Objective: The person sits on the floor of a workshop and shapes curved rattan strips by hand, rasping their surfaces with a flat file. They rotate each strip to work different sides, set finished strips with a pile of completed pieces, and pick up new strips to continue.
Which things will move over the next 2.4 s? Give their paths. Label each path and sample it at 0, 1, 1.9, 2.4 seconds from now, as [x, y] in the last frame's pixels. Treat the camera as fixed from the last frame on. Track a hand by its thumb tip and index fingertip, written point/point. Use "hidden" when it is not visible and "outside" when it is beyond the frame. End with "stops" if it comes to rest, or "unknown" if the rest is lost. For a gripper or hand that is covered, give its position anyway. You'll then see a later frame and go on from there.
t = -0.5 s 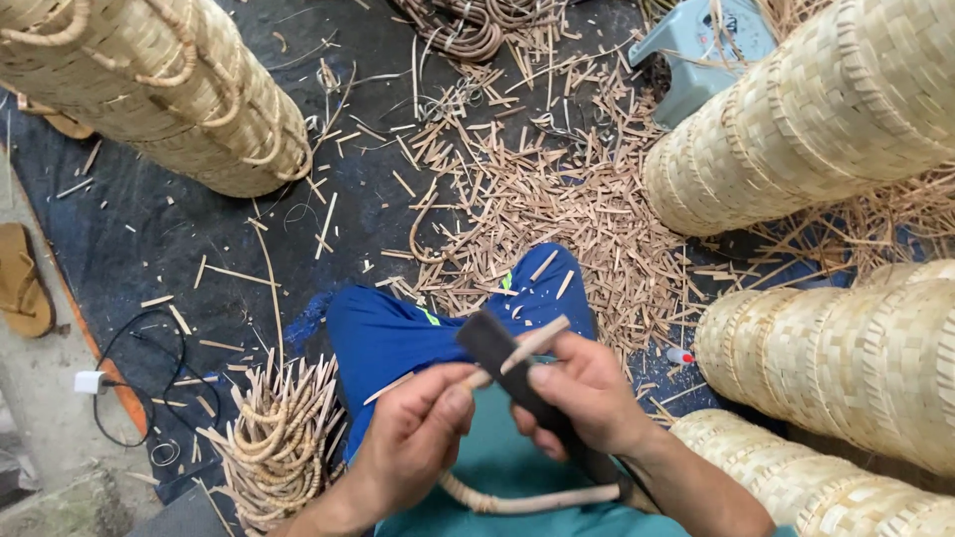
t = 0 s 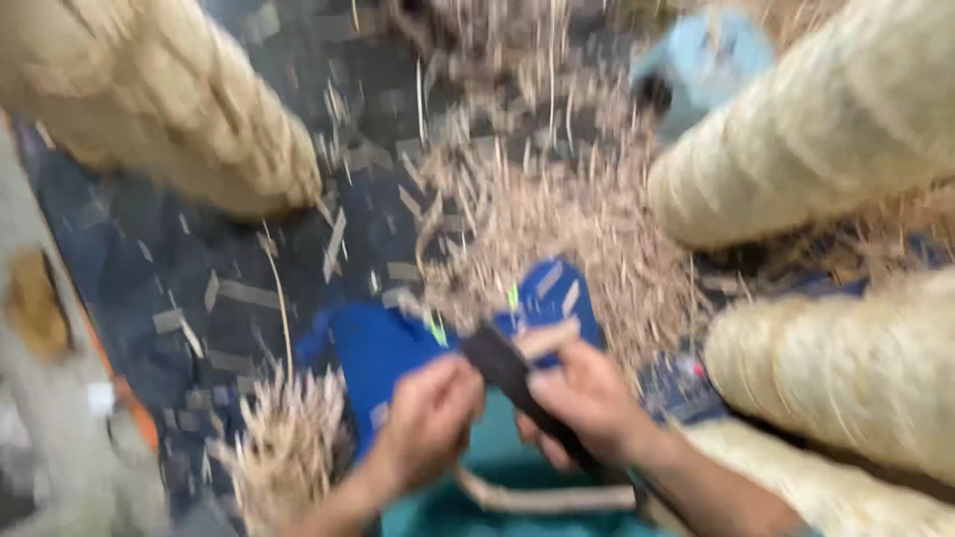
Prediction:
dark flat metal file: [533, 395] [828, 333] [572, 363] [538, 405]
curved rattan strip: [477, 491] [421, 428] [450, 526] [497, 491]
left hand: [476, 379]/[475, 403] [392, 453]/[411, 436] [460, 444]/[478, 428] [498, 385]/[507, 406]
right hand: [538, 376]/[518, 352] [685, 358]/[671, 357] [601, 373]/[579, 375] [548, 390]/[522, 358]

